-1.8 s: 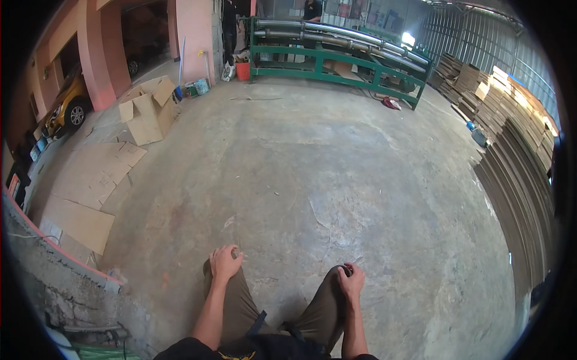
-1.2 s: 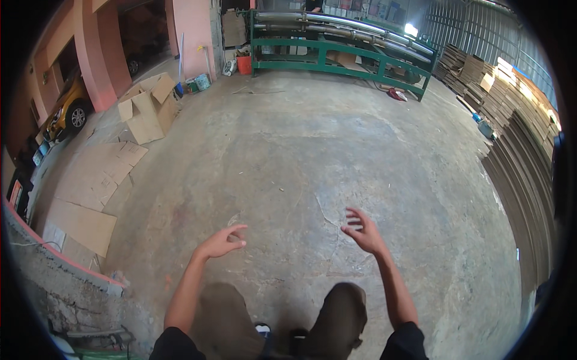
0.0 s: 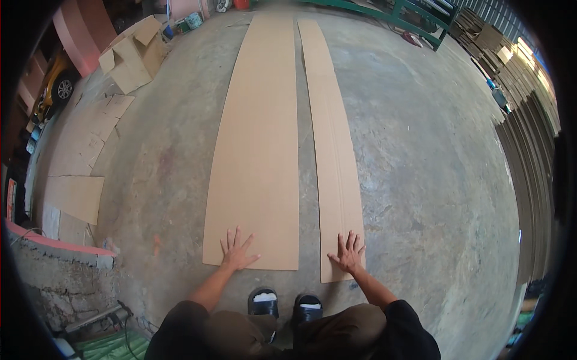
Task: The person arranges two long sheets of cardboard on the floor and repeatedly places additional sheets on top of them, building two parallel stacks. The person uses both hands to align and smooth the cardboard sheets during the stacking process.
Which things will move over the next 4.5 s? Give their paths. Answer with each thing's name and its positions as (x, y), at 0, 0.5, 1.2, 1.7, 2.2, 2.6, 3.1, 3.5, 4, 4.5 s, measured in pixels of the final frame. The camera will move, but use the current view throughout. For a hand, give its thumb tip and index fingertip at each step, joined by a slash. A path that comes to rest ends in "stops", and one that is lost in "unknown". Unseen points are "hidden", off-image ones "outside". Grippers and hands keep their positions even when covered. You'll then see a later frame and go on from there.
wide cardboard sheet: (259, 130) (261, 118) (260, 120) (260, 120) (260, 120) (260, 120) (260, 120) (260, 120) hidden hidden
narrow cardboard strip: (332, 135) (342, 250) stops
wide cardboard sheet: hidden hidden hidden hidden hidden hidden outside (267, 73) (266, 139) (263, 138)
narrow cardboard strip: hidden hidden hidden hidden hidden hidden outside (331, 76) (334, 123) (331, 124)
left hand: (260, 257)/(252, 235) (228, 234)/(215, 219) unknown

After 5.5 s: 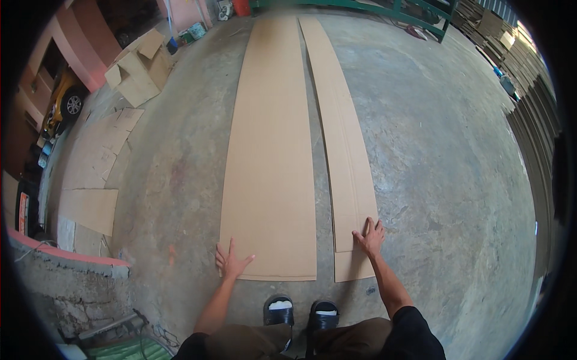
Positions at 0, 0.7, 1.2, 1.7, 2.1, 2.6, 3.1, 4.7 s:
wide cardboard sheet: hidden (281, 133) (270, 145) (271, 150) (272, 146) (271, 144) (273, 190) hidden
narrow cardboard strip: hidden (341, 119) (344, 129) (346, 136) (346, 136) (346, 136) (346, 136) hidden
wide cardboard sheet: hidden hidden hidden hidden hidden hidden (264, 73) (272, 149)
left hand: (253, 259)/(230, 238) (272, 253)/(263, 231) (257, 239)/(235, 218) (252, 252)/(226, 233) (252, 247)/(227, 226) (252, 246)/(228, 223) (232, 221)/(209, 203) (248, 257)/(238, 238)
right hand: (353, 233)/(370, 217) (342, 228)/(356, 210) (347, 245)/(360, 224) (289, 253)/(304, 235) (290, 249)/(304, 229) (299, 252)/(308, 230) (337, 195)/(357, 173) (304, 260)/(319, 245)

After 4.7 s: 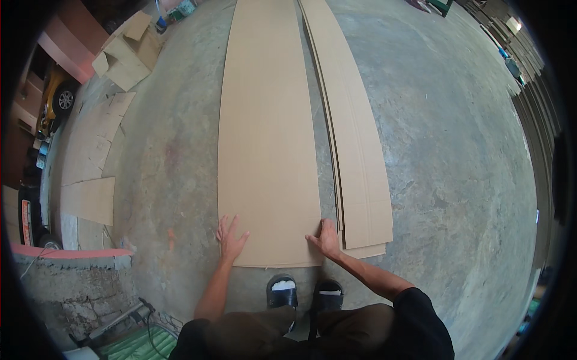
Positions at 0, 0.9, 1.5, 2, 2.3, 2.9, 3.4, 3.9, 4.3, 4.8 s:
wide cardboard sheet: (268, 121) (263, 234) hidden hidden hidden hidden hidden hidden hidden hidden
wide cardboard sheet: hidden (259, 76) (277, 128) (269, 125) (264, 129) (265, 118) (273, 253) hidden hidden hidden
narrow cardboard strip: hidden (350, 132) (350, 132) (350, 132) (351, 134) (354, 119) (348, 149) stops
wide cardboard sheet: hidden hidden hidden hidden hidden hidden (265, 92) (269, 139) (268, 134) (271, 124)
left hand: (248, 237)/(236, 217) (223, 229)/(208, 217) (230, 266)/(226, 262) (227, 261)/(219, 258) (220, 265)/(210, 262) (226, 260)/(213, 255) (225, 231)/(209, 222) (230, 246)/(213, 236) (231, 236)/(211, 223) (232, 226)/(214, 213)
right hand: (306, 237)/(322, 221) (323, 223)/(329, 216) (315, 249)/(329, 227) (313, 240)/(325, 216) (334, 232)/(361, 209) (343, 220)/(367, 193) (327, 190)/(327, 188) (311, 225)/(318, 219) (310, 217)/(319, 209) (363, 253)/(391, 230)

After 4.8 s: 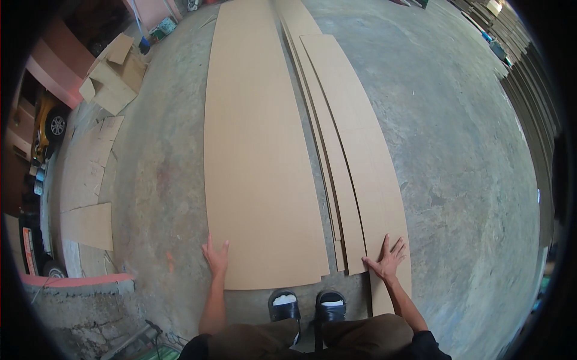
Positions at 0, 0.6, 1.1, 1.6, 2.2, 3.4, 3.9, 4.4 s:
narrow cardboard strip: (371, 171) (347, 152) (352, 155) (348, 169) (341, 193) (341, 193) (341, 193) hidden
wide cardboard sheet: hidden hidden hidden (254, 126) (253, 142) stops
narrow cardboard strip: hidden hidden hidden (342, 124) (342, 124) (370, 168) (365, 182) (355, 243)
left hand: (227, 243)/(208, 233) (247, 266)/(229, 250) (249, 263)/(233, 246) (223, 248)/(200, 238) unknown
right hand: (362, 259)/(389, 234) (338, 218)/(353, 194) (327, 181)/(340, 163) (289, 234)/(290, 206) (298, 255)/(297, 232) (400, 294)/(418, 298) (357, 259)/(380, 245) (351, 223)/(372, 195)

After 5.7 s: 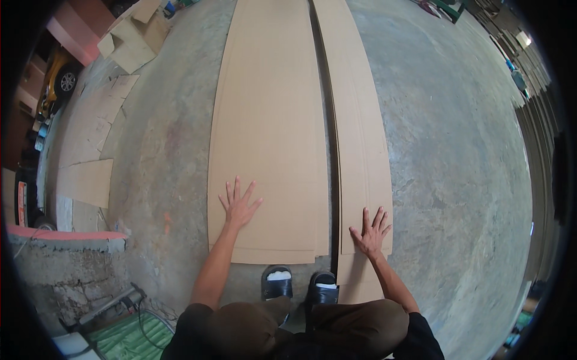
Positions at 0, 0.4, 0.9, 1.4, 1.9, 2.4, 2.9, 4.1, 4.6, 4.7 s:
wide cardboard sheet: hidden hidden hidden hidden (299, 95) (297, 116) (294, 138) (293, 93) stops
narrow cardboard strip: hidden hidden hidden hidden (380, 100) (373, 114) (367, 137) (392, 92) stops

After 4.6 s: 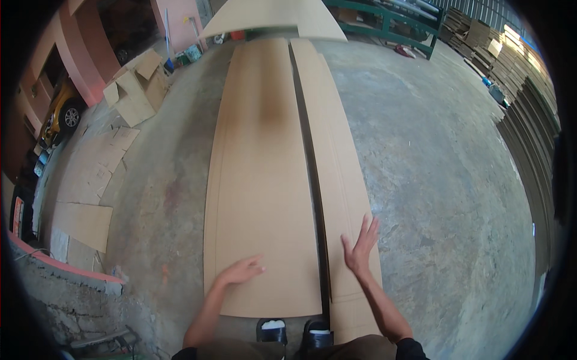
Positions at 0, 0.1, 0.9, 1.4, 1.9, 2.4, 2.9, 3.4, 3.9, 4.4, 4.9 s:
wide cardboard sheet: (252, 14) (252, 14) (264, 170) (261, 189) (261, 180) (263, 171) stops
narrow cardboard strip: (317, 20) (317, 20) (340, 157) (339, 168) stops
left hand: (262, 273)/(261, 254) (257, 267)/(259, 238) (259, 257)/(250, 239) (259, 292)/(246, 273) (260, 256)/(246, 239) (282, 280)/(284, 260) (297, 291)/(300, 274) stops
right hand: (340, 237)/(365, 216) (346, 217)/(375, 192) (327, 270)/(342, 249) (328, 291)/(341, 268) (329, 291)/(342, 268) (323, 279)/(331, 253) (329, 274)/(324, 259) (328, 276)/(324, 259) stops

